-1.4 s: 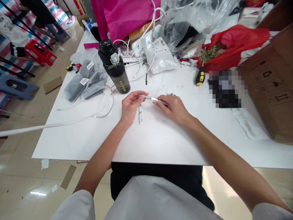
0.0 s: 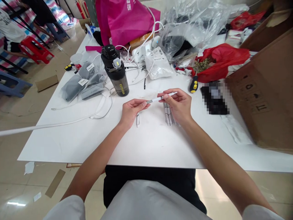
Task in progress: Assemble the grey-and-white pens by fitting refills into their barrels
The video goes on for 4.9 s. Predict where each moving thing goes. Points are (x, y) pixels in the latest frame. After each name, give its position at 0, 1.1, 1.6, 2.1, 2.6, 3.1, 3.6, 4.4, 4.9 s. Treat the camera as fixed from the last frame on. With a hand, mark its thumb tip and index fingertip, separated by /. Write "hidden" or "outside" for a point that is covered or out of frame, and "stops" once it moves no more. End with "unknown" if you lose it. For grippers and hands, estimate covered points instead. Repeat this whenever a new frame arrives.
grey-and-white pen: (161, 98) (186, 102) (168, 96) (139, 119) (137, 118) (138, 114) stops
grey-and-white pen: (166, 114) (166, 114) (166, 114) (166, 114) (166, 114) (163, 112) (166, 108) (156, 103) (152, 106)
left hand: (148, 103)/(146, 101) (142, 97)/(141, 97) (141, 105)/(145, 101) (143, 104)/(146, 103) (139, 104)/(145, 103) (141, 105)/(142, 100) (139, 104)/(136, 98) (140, 104)/(141, 97) (146, 105)/(146, 108)
right hand: (163, 95)/(163, 94) (200, 79)/(187, 94) (185, 82)/(170, 89) (140, 130)/(138, 121) (160, 106)/(168, 106) (162, 108)/(167, 110) (161, 100)/(162, 100) (153, 105)/(157, 102) (151, 108)/(153, 108)

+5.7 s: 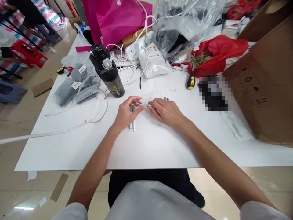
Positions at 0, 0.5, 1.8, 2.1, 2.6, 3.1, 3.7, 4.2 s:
grey-and-white pen: (146, 106) (146, 107) (142, 97) (144, 101) (148, 107) (149, 107) (147, 105) (146, 107)
left hand: (145, 106)/(142, 104) (141, 102)/(139, 113) (134, 98)/(135, 99) (138, 102)/(139, 102) (144, 108)/(145, 106) (147, 109)/(147, 106) (145, 108)/(146, 105) (145, 109)/(146, 106)
right hand: (150, 108)/(149, 108) (149, 109)/(149, 106) (157, 100)/(155, 102) (155, 102)/(153, 103) (149, 108)/(149, 106) (150, 108)/(147, 108) (151, 108)/(148, 108) (150, 108)/(149, 109)

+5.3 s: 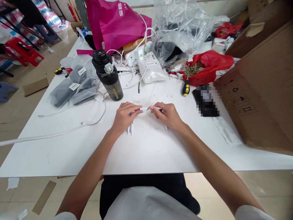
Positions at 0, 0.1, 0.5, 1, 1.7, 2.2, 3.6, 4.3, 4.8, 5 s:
grey-and-white pen: (145, 109) (145, 108) (147, 109) (149, 110) (150, 103) (151, 106) (178, 105) (169, 100) (137, 115) (133, 122)
left hand: (143, 111)/(143, 108) (143, 111)/(143, 108) (146, 113)/(146, 109) (150, 116)/(147, 113) (146, 110)/(146, 110) (148, 113)/(148, 112) (138, 103)/(140, 106) (136, 103)/(137, 104) (136, 107)/(135, 101) (138, 108)/(138, 104)
right hand: (149, 108)/(151, 113) (150, 106)/(150, 110) (151, 108)/(152, 102) (149, 108)/(156, 108) (155, 104)/(154, 95) (154, 104)/(153, 100) (192, 86)/(187, 102) (182, 80)/(172, 96) (139, 122)/(137, 118) (135, 132)/(135, 121)

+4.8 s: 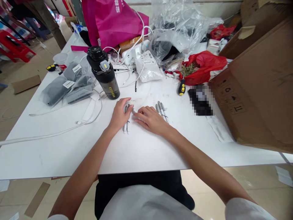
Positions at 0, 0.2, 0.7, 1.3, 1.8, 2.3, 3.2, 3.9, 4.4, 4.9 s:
grey-and-white pen: (134, 114) (131, 121) stops
grey-and-white pen: (158, 111) (158, 111) (158, 111) (158, 111) (158, 111) (158, 111) (161, 120) (154, 115) (147, 109) (142, 105)
left hand: (133, 105)/(132, 100) (135, 107)/(136, 103) (136, 108)/(137, 105) (135, 109)/(136, 106) (133, 106)/(136, 106) (133, 107)/(135, 105) (133, 107)/(134, 104) (130, 102)/(132, 102) (142, 108)/(142, 100) (127, 97)/(131, 98)
right hand: (136, 121)/(134, 117) (132, 130)/(132, 120) (132, 132)/(130, 122) (133, 132)/(130, 124) (131, 132)/(129, 120) (131, 134)/(130, 125) (157, 105)/(161, 104) (149, 107)/(151, 109) (144, 111)/(144, 108) (143, 109)/(146, 114)

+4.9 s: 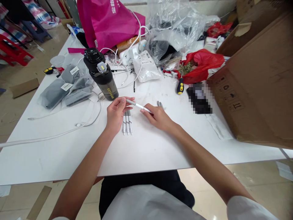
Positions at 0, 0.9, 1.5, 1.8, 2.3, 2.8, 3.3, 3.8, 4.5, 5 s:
grey-and-white pen: (140, 106) (139, 107) (136, 107) (137, 108) (138, 107) (134, 105) (132, 103) (136, 107) (141, 108) (141, 109)
left hand: (125, 98)/(129, 99) (131, 102)/(130, 97) (128, 100)/(126, 102) (132, 102)/(129, 104) (129, 99)/(126, 102) (121, 95)/(119, 100) (118, 94)/(117, 100) (126, 98)/(125, 101) (135, 103)/(135, 102) (134, 103)/(135, 102)
right hand: (141, 110)/(145, 114) (141, 106)/(152, 116) (140, 110)/(142, 113) (140, 109)/(139, 113) (140, 110)/(140, 111) (141, 108)/(141, 110) (142, 107)/(145, 109) (139, 111)/(146, 111) stops

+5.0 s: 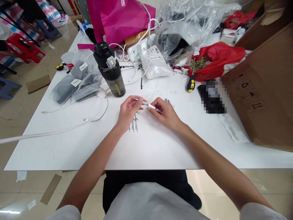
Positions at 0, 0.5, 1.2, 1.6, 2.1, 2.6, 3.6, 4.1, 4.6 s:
grey-and-white pen: (149, 106) (149, 107) (149, 100) (155, 103) (154, 103) (157, 105) (179, 103) (178, 103) (171, 97)
left hand: (143, 100)/(143, 99) (143, 100)/(141, 100) (140, 97)/(139, 97) (151, 109)/(149, 104) (152, 109)/(153, 104) (153, 111)/(154, 105) (138, 98)/(138, 100) (137, 98)/(138, 100) (135, 97)/(136, 99)
right hand: (147, 108)/(153, 110) (147, 109)/(148, 110) (156, 101)/(156, 95) (162, 93)/(167, 98) (162, 94)/(165, 97) (158, 97)/(160, 100) (199, 78)/(187, 97) (191, 84)/(188, 97) (179, 82)/(170, 86)

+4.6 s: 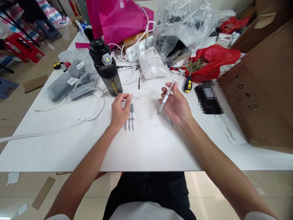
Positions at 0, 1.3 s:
grey-and-white pen: (167, 96) (136, 121)
left hand: (131, 96)/(132, 98) (137, 106)/(139, 104)
right hand: (175, 80)/(167, 85) (135, 134)/(135, 124)

